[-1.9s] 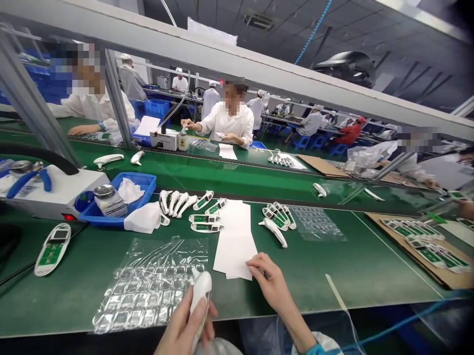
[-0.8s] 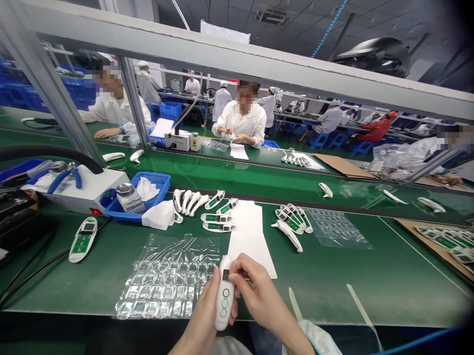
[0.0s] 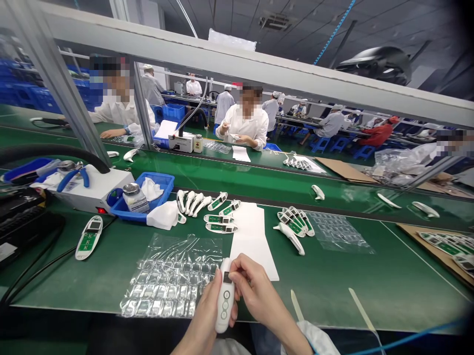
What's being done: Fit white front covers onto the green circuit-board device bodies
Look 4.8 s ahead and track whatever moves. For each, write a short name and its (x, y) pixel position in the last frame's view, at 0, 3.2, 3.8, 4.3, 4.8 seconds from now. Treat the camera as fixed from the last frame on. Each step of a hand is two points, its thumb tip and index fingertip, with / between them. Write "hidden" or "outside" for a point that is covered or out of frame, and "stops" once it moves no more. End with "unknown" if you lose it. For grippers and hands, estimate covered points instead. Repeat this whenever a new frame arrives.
white assembled device with buttons: (225, 296) (235, 173) stops
device body with green circuit board: hidden hidden (104, 329) (69, 345) (68, 342)
white wiping cloth: (164, 215) (158, 218) (176, 204) (112, 235) (68, 331)
right hand: (233, 271)/(233, 278) (172, 227)/(167, 221) (161, 184)/(172, 188) (89, 226)/(82, 226) (84, 338)/(33, 351)

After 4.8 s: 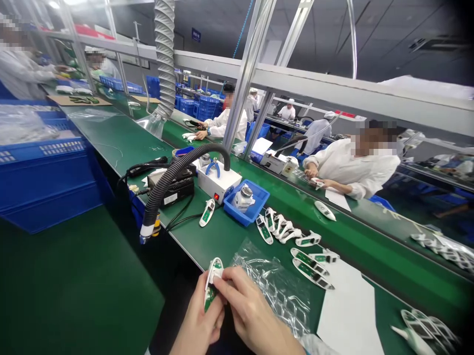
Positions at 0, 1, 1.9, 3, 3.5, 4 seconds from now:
device body with green circuit board: (213, 285) hidden (223, 287) (222, 287) (227, 290) (223, 289)
white wiping cloth: (218, 279) (231, 281) (256, 278) (227, 266) (235, 272) (268, 200)
right hand: (229, 294)/(209, 278) (240, 294)/(222, 283) (264, 264)/(258, 270) (238, 280)/(229, 284) (247, 292)/(235, 296) (277, 194)/(270, 192)

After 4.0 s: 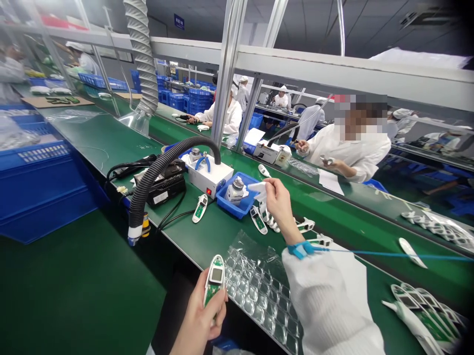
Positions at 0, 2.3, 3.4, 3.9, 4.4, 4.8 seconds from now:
device body with green circuit board: (215, 284) (247, 302) (261, 309) (259, 309) (255, 309) (212, 301)
white front cover: hidden (270, 315) (282, 316) (280, 315) (278, 313) (234, 296)
white wiping cloth: (259, 191) (253, 205) stops
left hand: (226, 283)/(224, 278) (266, 310)/(260, 313) (276, 314)/(270, 309) (274, 313)/(268, 308) (270, 313)/(265, 306) (227, 301)/(220, 289)
right hand: (267, 185)/(261, 183) (309, 289)/(304, 295) (301, 300)/(301, 315) (295, 297)/(294, 311) (285, 298)/(293, 311) (232, 289)/(230, 289)

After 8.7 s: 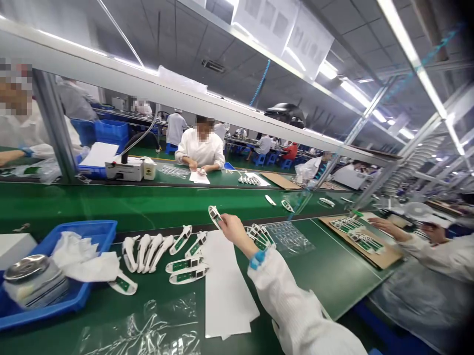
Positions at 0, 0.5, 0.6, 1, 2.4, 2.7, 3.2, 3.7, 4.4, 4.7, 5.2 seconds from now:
device body with green circuit board: hidden hidden hidden hidden (211, 340) outside outside outside outside (211, 269) (210, 205)
white front cover: hidden hidden hidden hidden (216, 343) outside outside outside outside (211, 269) (210, 205)
device body with green circuit board: (216, 218) (240, 253) stops
right hand: (218, 222)/(218, 222) (246, 268)/(241, 266) (242, 281)/(237, 285) (254, 295)/(249, 293) (259, 298)/(263, 306) outside outside outside outside (219, 251)/(217, 254) (235, 236)/(240, 240)

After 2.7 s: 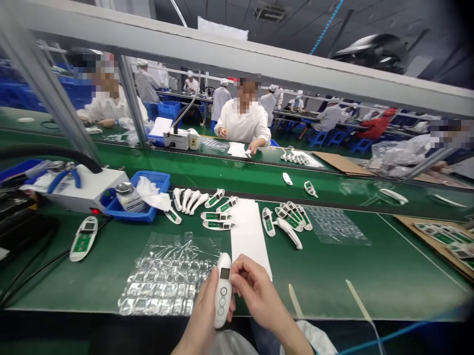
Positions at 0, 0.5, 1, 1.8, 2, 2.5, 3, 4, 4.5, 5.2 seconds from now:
device body with green circuit board: (221, 290) (213, 294) (214, 297) (218, 301) (237, 228) (244, 176) stops
white front cover: (223, 292) (215, 296) (215, 298) (218, 304) (237, 228) (244, 176) stops
device body with green circuit board: (268, 222) (268, 222) (268, 222) (268, 222) (268, 222) (268, 222) (213, 250) (83, 322) (89, 320) (102, 311)
white wiping cloth: (159, 201) (159, 201) (159, 201) (159, 201) (159, 201) (159, 201) (159, 201) (162, 183) (102, 289) (119, 306)
left hand: (214, 265)/(232, 289) (203, 271)/(222, 294) (205, 272)/(222, 296) unknown
right hand: (230, 275)/(233, 284) (218, 271)/(218, 280) (215, 273)/(219, 280) (215, 279)/(208, 283) (242, 208)/(242, 212) (264, 205)/(269, 209) (215, 259)/(221, 267) (134, 173)/(146, 174) (84, 288)/(66, 296) (99, 314)/(76, 329)

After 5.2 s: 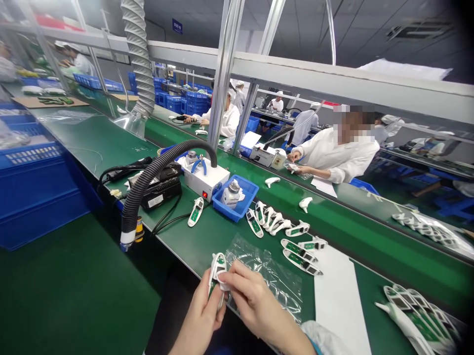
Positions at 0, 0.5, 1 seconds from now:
white wiping cloth: (224, 283) (224, 283) (257, 259)
left hand: (225, 279)/(225, 270) (221, 279)/(216, 266) (221, 278)/(223, 288)
right hand: (230, 284)/(215, 285) (229, 282)/(217, 277) (259, 249)/(252, 250)

